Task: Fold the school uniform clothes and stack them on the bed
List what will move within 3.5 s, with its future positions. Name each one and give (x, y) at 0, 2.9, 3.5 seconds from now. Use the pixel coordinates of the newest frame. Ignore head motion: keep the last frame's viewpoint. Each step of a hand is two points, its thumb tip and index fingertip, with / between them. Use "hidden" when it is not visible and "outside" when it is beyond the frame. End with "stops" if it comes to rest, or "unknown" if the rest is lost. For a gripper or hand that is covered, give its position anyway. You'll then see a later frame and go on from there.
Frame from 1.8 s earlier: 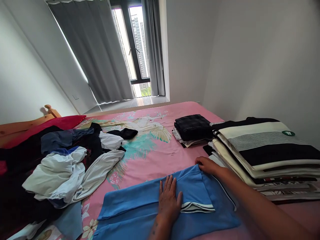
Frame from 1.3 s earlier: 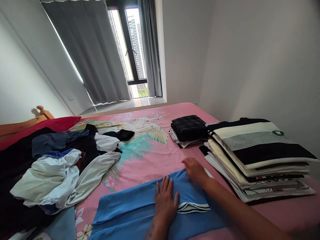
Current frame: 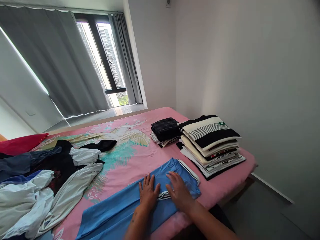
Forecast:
light blue polo shirt: (142, 203) (151, 211) (151, 209)
left hand: (157, 185)/(154, 176) outside outside
right hand: (169, 185)/(168, 176) (170, 207)/(170, 204) outside/(89, 238)

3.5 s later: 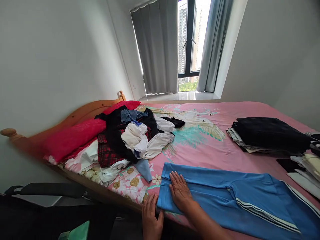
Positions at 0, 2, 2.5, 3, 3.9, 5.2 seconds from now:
light blue polo shirt: (233, 198) (260, 194) (260, 193) (262, 195) (274, 202) (264, 204)
left hand: (158, 209)/(157, 196) (287, 197)/(268, 180) (292, 203)/(276, 182) (290, 201)/(276, 183) (251, 227)/(251, 205) unknown
right hand: (170, 185)/(169, 175) (262, 183)/(263, 173) unknown

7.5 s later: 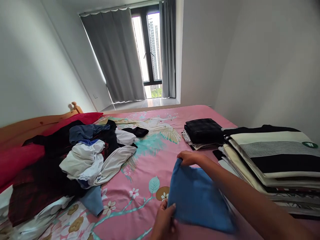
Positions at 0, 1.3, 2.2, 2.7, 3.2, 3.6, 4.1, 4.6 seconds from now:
light blue polo shirt: (199, 197) (173, 197) (172, 209) (172, 207) (173, 203) (173, 198) (172, 194) (173, 195)
left hand: (177, 201)/(174, 201) (151, 229)/(160, 223) (167, 217)/(164, 200) (162, 196)/(160, 184) (157, 187)/(154, 177) (152, 182)/(152, 176) (158, 168)/(160, 164) (158, 167)/(157, 169)
right hand: (183, 166)/(181, 165) (205, 223)/(197, 218) (182, 212)/(182, 196) (180, 198)/(181, 184) (182, 183)/(183, 172) (184, 177)/(184, 171) (175, 166)/(173, 163) (176, 165)/(176, 166)

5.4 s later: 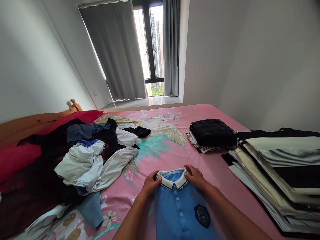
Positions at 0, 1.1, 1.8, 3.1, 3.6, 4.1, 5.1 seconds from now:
light blue polo shirt: (181, 209) (182, 219) (183, 227) (183, 226) (181, 222) (183, 226) (183, 223)
left hand: (161, 178)/(160, 171) outside/(176, 222) outside (163, 229)/(159, 228) unknown
right hand: (186, 173)/(184, 167) (189, 235)/(186, 210) outside (207, 219)/(200, 215) (202, 218)/(202, 221) unknown

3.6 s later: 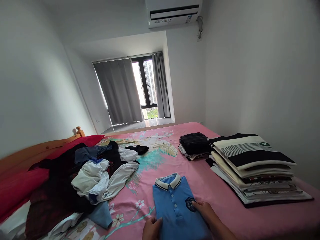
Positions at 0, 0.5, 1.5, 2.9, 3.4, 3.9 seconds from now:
light blue polo shirt: (177, 209) (177, 207) (177, 209) (178, 210) (178, 208) (200, 177)

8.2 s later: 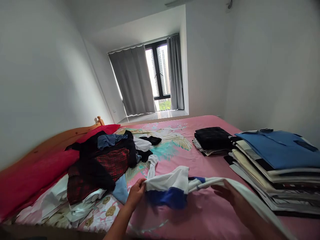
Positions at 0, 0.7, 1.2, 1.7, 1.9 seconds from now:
white garment with royal blue trim: (173, 187) (177, 185) (170, 182) (192, 201) (188, 202)
left hand: (145, 183)/(146, 181) (160, 208)/(152, 204) unknown
right hand: (223, 180)/(214, 182) (209, 198)/(210, 202) (220, 164)/(216, 168) (244, 144)/(241, 150) (226, 167)/(229, 164)

